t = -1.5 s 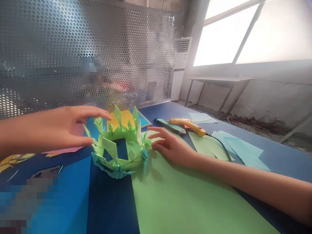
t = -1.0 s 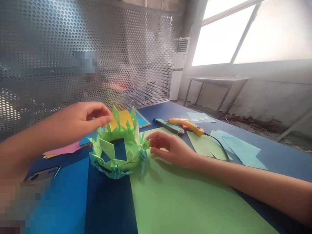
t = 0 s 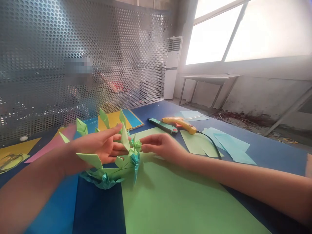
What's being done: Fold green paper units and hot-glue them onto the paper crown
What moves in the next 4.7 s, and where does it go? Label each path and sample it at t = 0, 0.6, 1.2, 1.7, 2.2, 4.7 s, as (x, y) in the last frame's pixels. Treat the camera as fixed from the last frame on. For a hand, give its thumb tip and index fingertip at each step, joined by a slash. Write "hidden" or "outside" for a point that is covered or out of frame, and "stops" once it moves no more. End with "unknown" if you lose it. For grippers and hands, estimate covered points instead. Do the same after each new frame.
left hand: (133, 132)/(132, 140) (130, 129)/(135, 141) (134, 129)/(137, 144) (132, 127)/(133, 147) (133, 129)/(140, 146) (131, 129)/(140, 146)

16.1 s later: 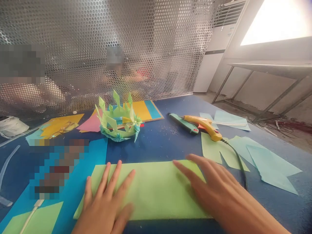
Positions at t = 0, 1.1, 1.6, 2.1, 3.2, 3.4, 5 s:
large light green paper sheet: (149, 190) (147, 191) (146, 191) (144, 191) (145, 166) (146, 164) (147, 170)
left hand: (126, 196)/(134, 172) (112, 205)/(122, 181) unknown
right hand: (195, 182)/(172, 167) (210, 209)/(180, 219) unknown

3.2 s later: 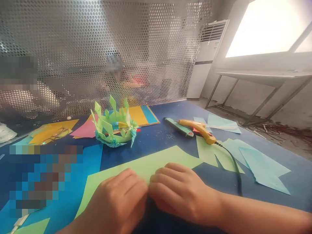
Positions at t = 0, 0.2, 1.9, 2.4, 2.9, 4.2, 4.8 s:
large light green paper sheet: (141, 171) (143, 168) (144, 176) (144, 176) (144, 164) (162, 177) (164, 178)
left hand: (140, 185)/(144, 201) (136, 183)/(143, 193) unknown
right hand: (152, 191)/(154, 195) (156, 182)/(152, 187) (155, 199)/(150, 201) (156, 194)/(154, 202) (169, 157)/(168, 165) (161, 149)/(162, 154) (160, 155)/(157, 147)

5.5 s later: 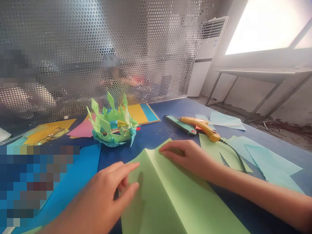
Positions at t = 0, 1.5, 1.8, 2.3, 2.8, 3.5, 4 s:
large light green paper sheet: (168, 194) (156, 194) (156, 194) (157, 194) (157, 191) stops
left hand: (136, 179)/(140, 166) (136, 179)/(144, 161) (137, 179)/(145, 161) (147, 204)/(147, 169) (155, 213)/(143, 164) (144, 213)/(149, 177) (158, 220)/(149, 169)
right hand: (164, 151)/(159, 151) (167, 159)/(158, 159) (167, 159)/(158, 159) (170, 159)/(161, 160) (168, 157)/(162, 157) (170, 157)/(165, 154) (170, 161)/(164, 147)

